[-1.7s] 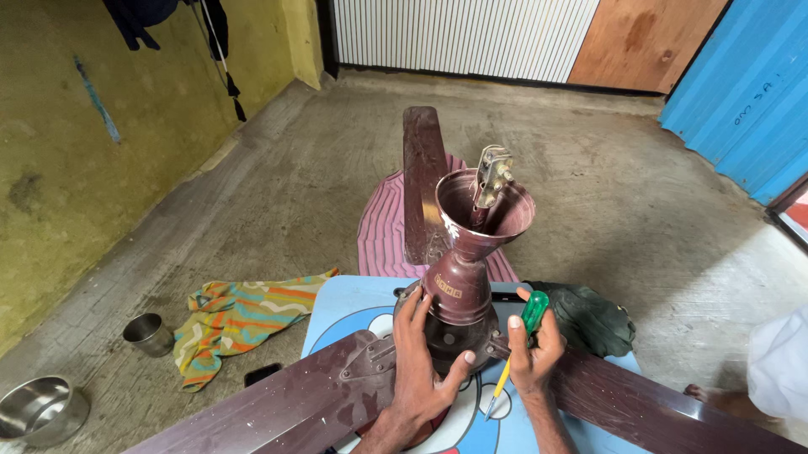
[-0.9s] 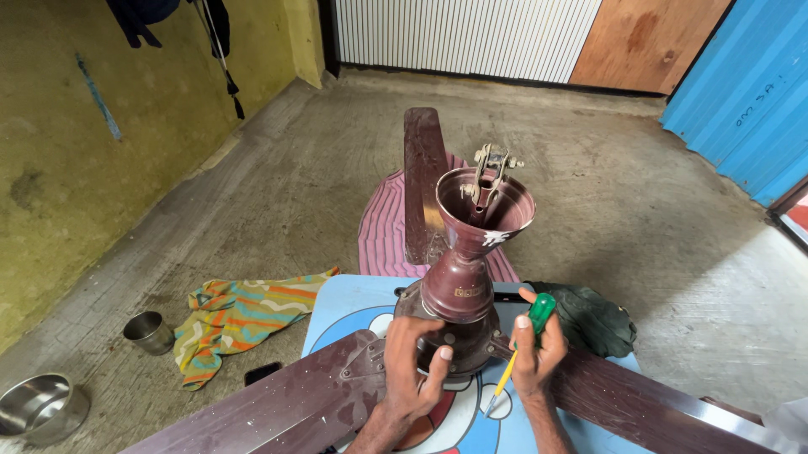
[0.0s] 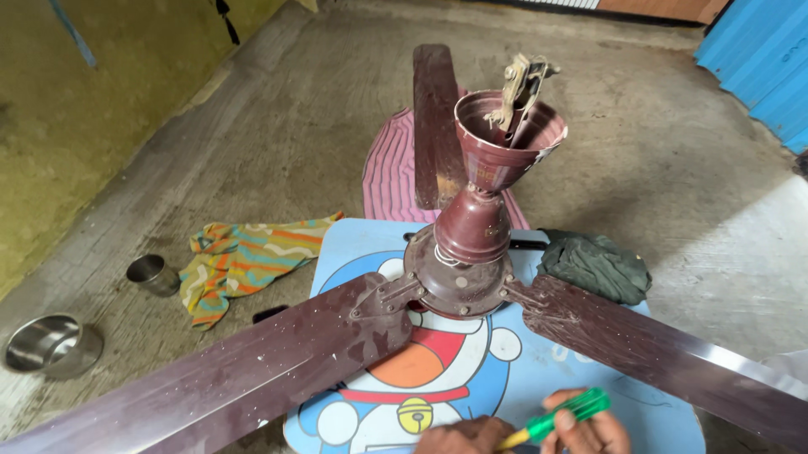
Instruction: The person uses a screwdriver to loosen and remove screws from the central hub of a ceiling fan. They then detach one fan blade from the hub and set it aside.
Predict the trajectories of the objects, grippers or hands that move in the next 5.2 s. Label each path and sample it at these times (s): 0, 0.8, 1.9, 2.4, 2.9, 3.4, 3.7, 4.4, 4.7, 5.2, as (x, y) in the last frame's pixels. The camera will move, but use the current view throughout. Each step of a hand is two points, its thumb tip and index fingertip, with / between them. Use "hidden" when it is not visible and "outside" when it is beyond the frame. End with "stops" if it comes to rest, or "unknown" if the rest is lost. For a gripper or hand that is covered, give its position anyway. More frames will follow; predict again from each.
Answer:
green screwdriver handle: (571, 412) (547, 329) (569, 270) (518, 294) (615, 269) (518, 321) (519, 323) (535, 332) (542, 327) (532, 329)
yellow screwdriver shaft: (513, 440) (493, 351) (499, 306) (478, 321) (415, 326) (416, 293) (416, 294) (439, 309) (448, 312) (456, 320)
left hand: (508, 449)/(500, 427) (479, 362)/(475, 370) (467, 337)/(460, 321) (475, 329)/(466, 330) (404, 337)/(421, 357) (400, 286)/(400, 279) (399, 289)/(398, 282) (432, 303)/(434, 295) (440, 309)/(444, 305) (448, 315)/(453, 308)
right hand: (565, 416)/(557, 410) (550, 325)/(534, 324) (573, 266)/(578, 246) (517, 286)/(529, 270) (617, 266)/(626, 261) (527, 319)/(529, 304) (527, 323)/(530, 308) (542, 323)/(541, 320) (543, 323)/(553, 316) (538, 317)/(534, 325)

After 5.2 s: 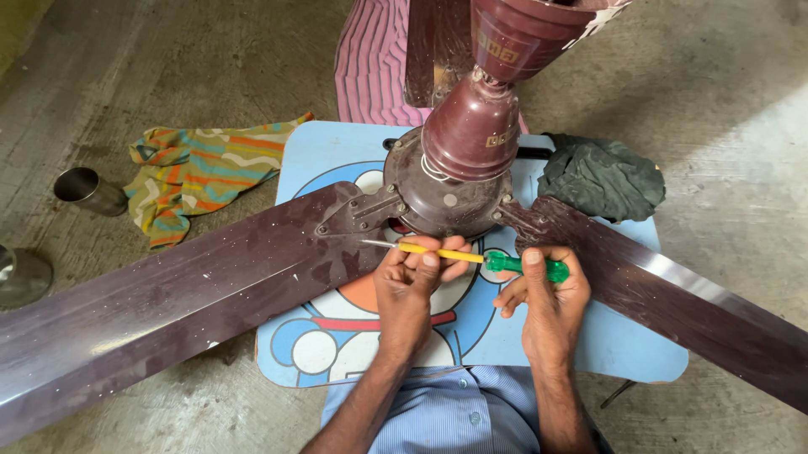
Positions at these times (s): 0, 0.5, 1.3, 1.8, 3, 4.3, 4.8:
green screwdriver handle: (526, 265) (611, 250) (570, 181) (479, 164) (500, 166) (506, 150) (506, 154)
yellow screwdriver shaft: (439, 253) (498, 245) (479, 211) (424, 202) (443, 212) stops
left hand: (430, 249)/(436, 241) (457, 279)/(467, 274) (363, 261)/(320, 180) (361, 266)/(316, 197) outside (409, 232)/(415, 227) (386, 225)/(418, 223)
right hand: (536, 253)/(528, 260) (626, 241)/(612, 239) (552, 170)/(563, 169) (448, 159)/(473, 152) (447, 173)/(502, 107) (458, 153)/(509, 105) (457, 157)/(507, 113)

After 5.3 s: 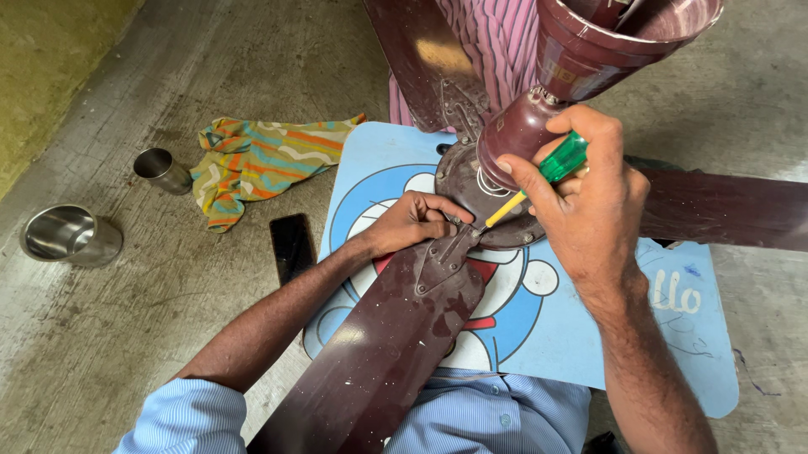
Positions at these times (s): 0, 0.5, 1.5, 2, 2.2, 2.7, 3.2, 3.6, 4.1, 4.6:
maroon ceiling fan: (497, 187) (497, 189) (485, 217) (488, 209) (486, 207) (487, 205) (492, 198) (491, 195) (489, 183) (496, 183)
green screwdriver handle: (561, 160) (554, 158) (534, 203) (546, 218) (558, 209) (549, 199) (551, 191) (561, 176) (547, 172) (542, 181)
yellow screwdriver shaft: (505, 208) (502, 212) (481, 238) (495, 225) (494, 224) (492, 218) (497, 218) (503, 213) (497, 207) (498, 223)
left hand: (447, 233)/(469, 222) (456, 249)/(468, 229) (442, 278)/(456, 258) (460, 274)/(451, 260) (460, 271)/(451, 259) (459, 266)/(454, 253) (467, 253)/(463, 241) (463, 249)/(459, 237) (462, 238)/(458, 227) (470, 231)/(471, 218)
right hand: (509, 162)/(559, 121) (512, 167)/(553, 118) (483, 202)/(530, 152) (556, 214)/(549, 206) (599, 191)/(558, 201) (594, 179)/(560, 184) (591, 167)/(559, 174) (605, 150)/(564, 163) (586, 141)/(549, 155) (588, 148)/(550, 159)

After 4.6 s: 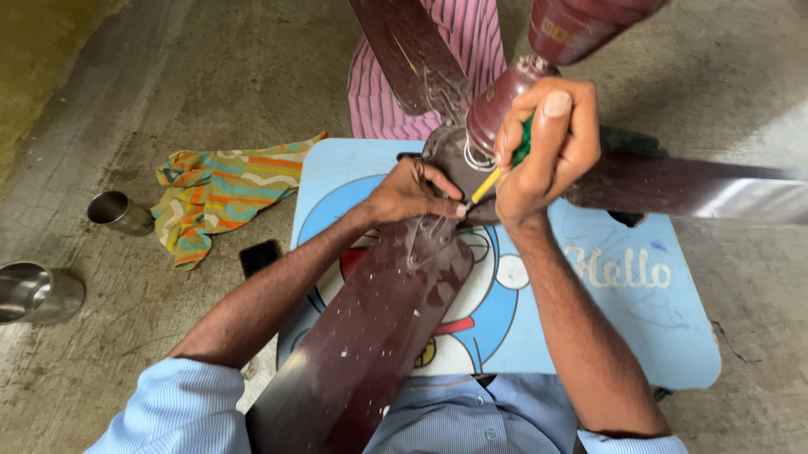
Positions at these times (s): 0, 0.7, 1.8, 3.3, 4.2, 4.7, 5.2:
maroon ceiling fan: (477, 161) (480, 152) (473, 163) (480, 168) (486, 160) (496, 164) (494, 168)
green screwdriver handle: (523, 139) (557, 157) (529, 124) (499, 94) (494, 89) (492, 57) (483, 50)
yellow screwdriver shaft: (485, 187) (504, 184) (481, 178) (463, 162) (464, 157) (466, 142) (461, 139)
left hand: (457, 211)/(457, 200) (458, 204)/(455, 191) (434, 227)/(450, 198) (458, 201)/(449, 185) stops
right hand: (563, 98)/(528, 117) (608, 117)/(569, 140) (547, 78)/(522, 107) (454, 117)/(465, 96) (480, 213)/(506, 157) (482, 372)/(488, 300) (487, 383)/(497, 308)

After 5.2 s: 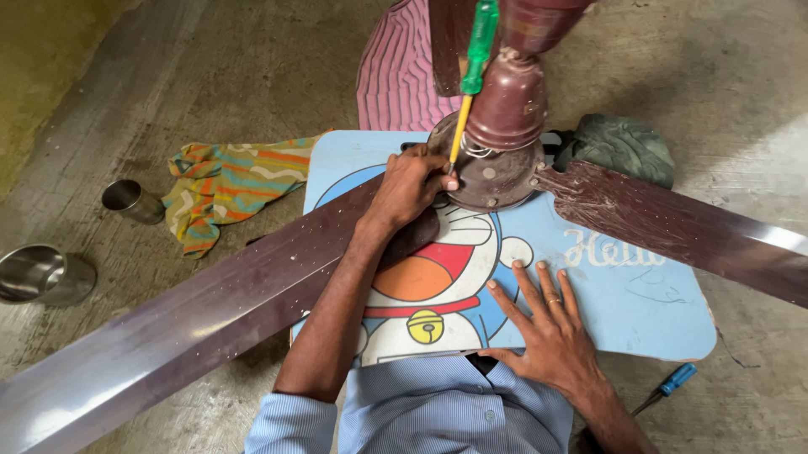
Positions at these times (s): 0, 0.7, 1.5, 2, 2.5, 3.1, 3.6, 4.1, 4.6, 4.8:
green screwdriver handle: (480, 45) (477, 53) (493, 104) (499, 125) (496, 141) (492, 132) (462, 133) (473, 133) (475, 122) (474, 123)
yellow screwdriver shaft: (460, 129) (463, 135) (468, 170) (473, 172) (475, 174) (468, 175) (458, 168) stops
blue Doraemon lap table: (502, 250) (500, 240) (495, 234) stops
left hand: (457, 183)/(451, 173) (463, 193)/(458, 180) (468, 196)/(463, 184) (463, 219)/(455, 182) (452, 213)/(433, 177) (456, 214)/(433, 177) (461, 204)/(449, 181) stops
right hand: (480, 357)/(491, 287) (455, 350)/(485, 277) (480, 72)/(472, 73) (522, 45)/(511, 96) (525, 45)/(524, 109) (493, 60)/(497, 111) (438, 94)/(471, 84) (460, 111)/(471, 100) (457, 127)/(454, 112) (449, 112)/(449, 103)

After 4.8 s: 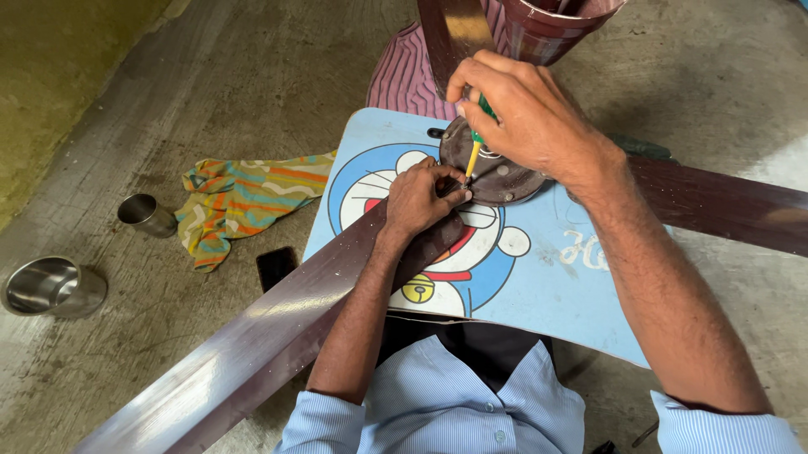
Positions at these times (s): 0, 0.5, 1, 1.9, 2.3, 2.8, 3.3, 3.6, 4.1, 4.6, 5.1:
green screwdriver handle: (484, 116) (485, 124) (494, 123) (502, 116) (494, 115) (495, 119) (495, 122) (492, 120) (499, 114) (498, 119) (511, 113)
right hand: (462, 106)/(462, 98) (459, 112)/(472, 98) (477, 102)/(483, 97) (487, 95)/(510, 88) (479, 105)/(494, 88) (484, 107)/(495, 96) (485, 124)/(487, 116) (469, 101)/(490, 104) (488, 100)/(506, 96) (487, 108)/(499, 100) (495, 108)/(509, 94)

